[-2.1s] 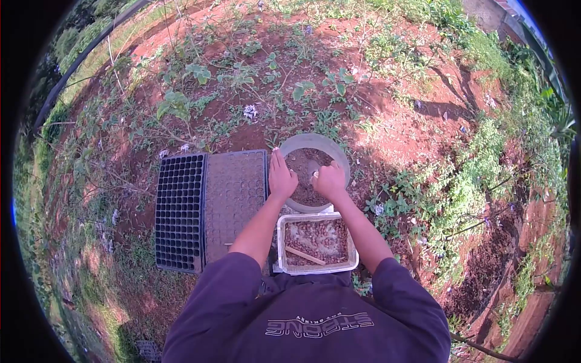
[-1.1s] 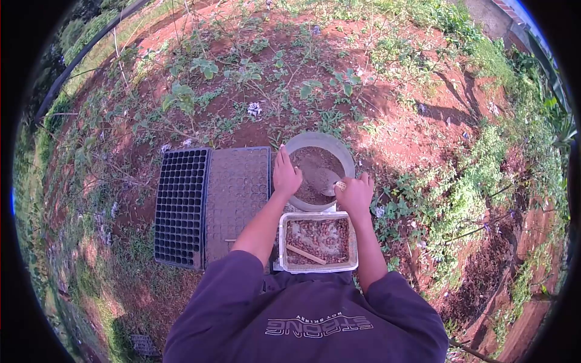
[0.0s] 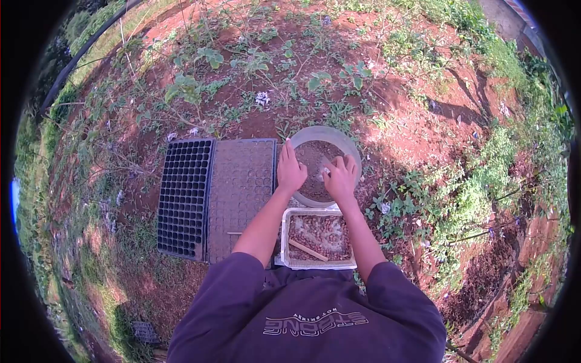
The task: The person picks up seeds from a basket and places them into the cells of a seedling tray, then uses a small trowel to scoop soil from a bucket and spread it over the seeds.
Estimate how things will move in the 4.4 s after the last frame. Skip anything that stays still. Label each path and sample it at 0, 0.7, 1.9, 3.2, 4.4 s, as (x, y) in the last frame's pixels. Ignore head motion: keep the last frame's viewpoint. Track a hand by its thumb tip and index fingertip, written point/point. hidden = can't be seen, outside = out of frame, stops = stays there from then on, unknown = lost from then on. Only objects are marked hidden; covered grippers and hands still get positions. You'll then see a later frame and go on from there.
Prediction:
small hand trowel with pale handle: (324, 172) (339, 182) (330, 175) (323, 177) (334, 186)
left hand: (300, 164)/(286, 139) (300, 163)/(286, 139) (300, 163)/(286, 138) (299, 163)/(286, 138) (304, 164)/(303, 153)
right hand: (325, 173)/(328, 164) (302, 158)/(304, 153) (337, 186)/(344, 176) (328, 185)/(333, 177) (339, 201)/(346, 190)

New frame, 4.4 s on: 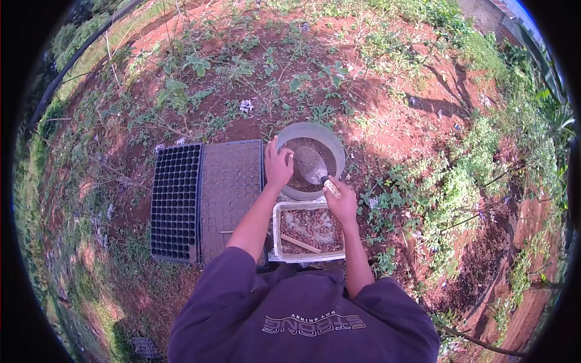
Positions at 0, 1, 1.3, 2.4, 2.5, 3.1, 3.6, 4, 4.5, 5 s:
small hand trowel with pale handle: (320, 177) (313, 180) (293, 181) (211, 253) (210, 255) (203, 262) stops
left hand: (290, 158)/(288, 147) (265, 155)/(260, 135) (241, 188)/(242, 182) (185, 260)/(181, 248) (184, 262)/(180, 250) (182, 273)/(178, 259) (182, 271)/(179, 256) stops
right hand: (326, 189)/(331, 178) (317, 192)/(324, 182) (297, 197)/(304, 184) (209, 271)/(214, 260) (208, 272)/(213, 261) (202, 277)/(205, 265) (197, 277)/(199, 265) stops

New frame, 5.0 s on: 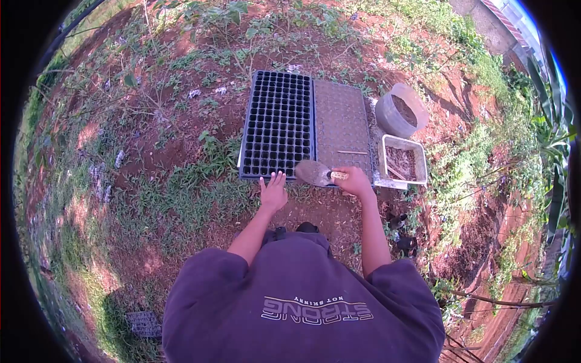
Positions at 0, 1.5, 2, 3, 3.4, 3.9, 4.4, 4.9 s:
small hand trowel with pale handle: (321, 174) (327, 166) (313, 173) (311, 171) (322, 170) (338, 168) (402, 171) (429, 156)
left hand: (283, 191)/(282, 174) (282, 192)/(283, 173) (282, 191)/(283, 173) (280, 192)/(283, 174) (280, 192)/(283, 174) (297, 170)/(296, 165) (361, 167)/(360, 164) (386, 151)/(386, 149)
right hand: (333, 181)/(336, 170) (337, 178)/(338, 167) (318, 191)/(322, 180) (312, 189)/(318, 179) (321, 184)/(330, 174) (347, 181)/(352, 181) (409, 187)/(410, 189) (437, 170)/(436, 171)

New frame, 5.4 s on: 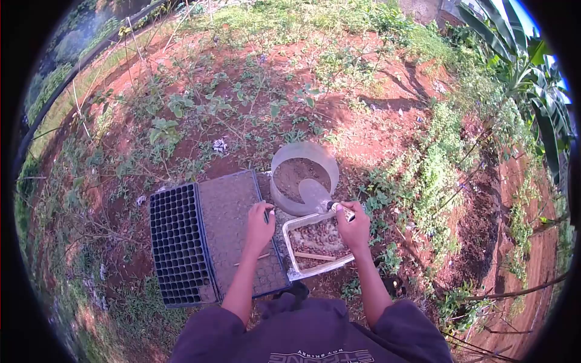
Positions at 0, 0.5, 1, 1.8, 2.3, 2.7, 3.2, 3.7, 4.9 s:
small hand trowel with pale handle: (322, 201) (310, 176) (305, 178) (305, 176) (307, 177) (311, 186) (313, 178) (315, 179) (315, 183)
left hand: (271, 213)/(270, 207) (285, 182)/(269, 165) (284, 183)/(269, 165) stops
right hand: (338, 207)/(344, 205) (313, 175)/(318, 172) (311, 175)/(315, 174) (310, 184)/(313, 177) (310, 180)/(313, 174) (318, 184)/(321, 183) (320, 189)/(323, 182) (321, 182)/(323, 176) (326, 190)/(328, 184)

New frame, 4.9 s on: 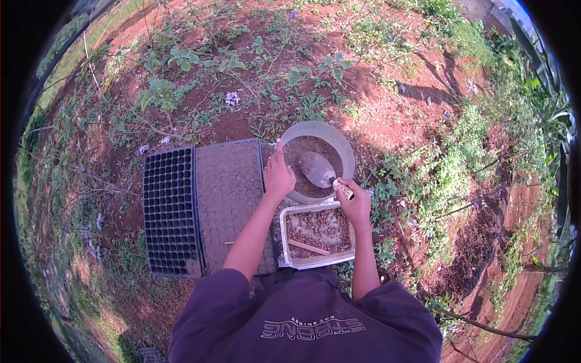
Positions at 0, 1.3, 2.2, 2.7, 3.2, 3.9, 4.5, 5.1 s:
small hand trowel with pale handle: (326, 176) (290, 263) (200, 287) (197, 283) (196, 285) (195, 287) (189, 277) (192, 275)
left hand: (287, 168)/(276, 140) (241, 263)/(238, 261) (189, 289)/(184, 281) (187, 286)/(181, 271) stops
right hand: (336, 188)/(341, 180) (311, 271)/(314, 262) (212, 296)/(216, 289) (208, 296)/(211, 289) (206, 298)/(209, 292) (206, 299)/(209, 294) (199, 292)/(200, 282) (199, 291)/(202, 281)

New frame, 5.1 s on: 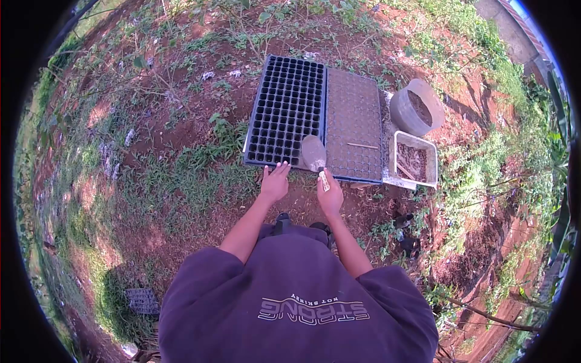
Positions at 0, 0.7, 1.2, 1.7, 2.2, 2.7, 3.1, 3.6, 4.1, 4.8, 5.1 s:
small hand trowel with pale handle: (317, 161) (311, 162) (322, 159) (334, 164) (408, 177) (453, 169) (461, 141) (448, 104) (439, 106) (438, 118) (442, 121)
right hand: (320, 179)/(326, 169) (317, 181)/(323, 170) (320, 177)/(328, 168) (342, 177)/(350, 173) (426, 187)/(427, 189) (461, 185)/(463, 184) (469, 152)/(472, 152) (448, 107)/(452, 101) (438, 108)/(441, 104) (439, 118)/(443, 118) (441, 125)/(448, 120)

